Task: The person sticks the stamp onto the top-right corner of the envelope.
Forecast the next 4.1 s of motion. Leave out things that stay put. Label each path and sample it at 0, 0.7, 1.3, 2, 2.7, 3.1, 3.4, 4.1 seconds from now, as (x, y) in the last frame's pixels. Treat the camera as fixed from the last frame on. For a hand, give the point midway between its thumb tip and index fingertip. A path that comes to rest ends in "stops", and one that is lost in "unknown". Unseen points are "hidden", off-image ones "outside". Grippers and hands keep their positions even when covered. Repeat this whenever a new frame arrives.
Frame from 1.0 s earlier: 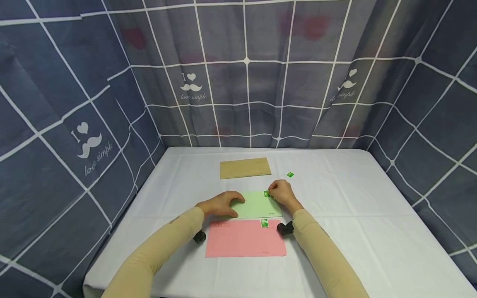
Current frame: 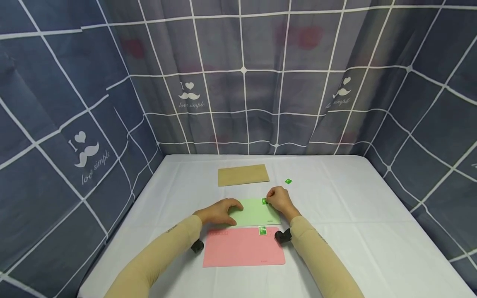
right hand: (266, 201) (267, 200) (266, 200) (267, 198) (268, 197) (265, 202) (262, 208) (259, 212)

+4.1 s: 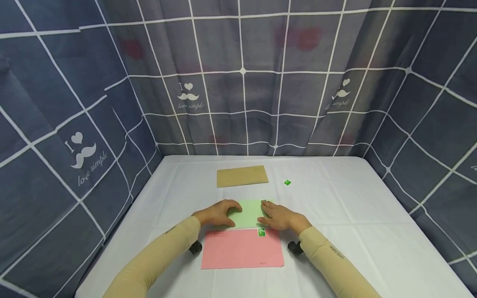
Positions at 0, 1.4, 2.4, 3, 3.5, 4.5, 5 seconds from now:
left hand: (237, 221) (236, 222) (235, 222) (237, 222) (238, 217) (228, 187) (224, 180)
right hand: (258, 213) (258, 215) (257, 212) (259, 211) (264, 208) (276, 208) (277, 208)

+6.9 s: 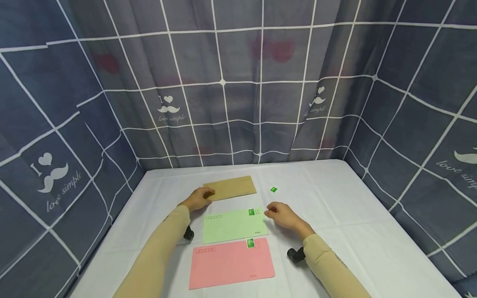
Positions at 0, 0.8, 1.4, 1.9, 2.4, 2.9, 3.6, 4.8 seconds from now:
brown envelope: (230, 188) (231, 193) (232, 196) (234, 198) (235, 200) stops
left hand: (210, 198) (211, 204) (212, 206) (213, 209) (213, 211) stops
right hand: (264, 213) (268, 209) (274, 203) (276, 199) (279, 196) stops

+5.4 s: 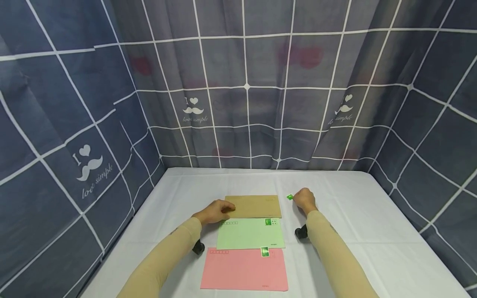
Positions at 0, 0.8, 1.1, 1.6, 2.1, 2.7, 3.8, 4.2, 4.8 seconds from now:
green postage stamp: (290, 197) (291, 196) (291, 196) (291, 195) (291, 196) (288, 191) (278, 194) (273, 196) (271, 199)
right hand: (296, 201) (296, 200) (297, 199) (297, 197) (296, 195) (292, 191) (281, 193) (277, 194) (274, 197)

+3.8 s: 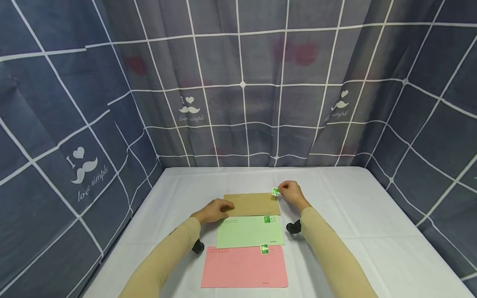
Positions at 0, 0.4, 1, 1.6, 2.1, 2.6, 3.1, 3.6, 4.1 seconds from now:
green postage stamp: (276, 192) (272, 194) (269, 197) stops
right hand: (279, 191) (275, 192) (272, 194) (270, 196) (270, 197) (270, 196) (267, 205) (263, 207) unknown

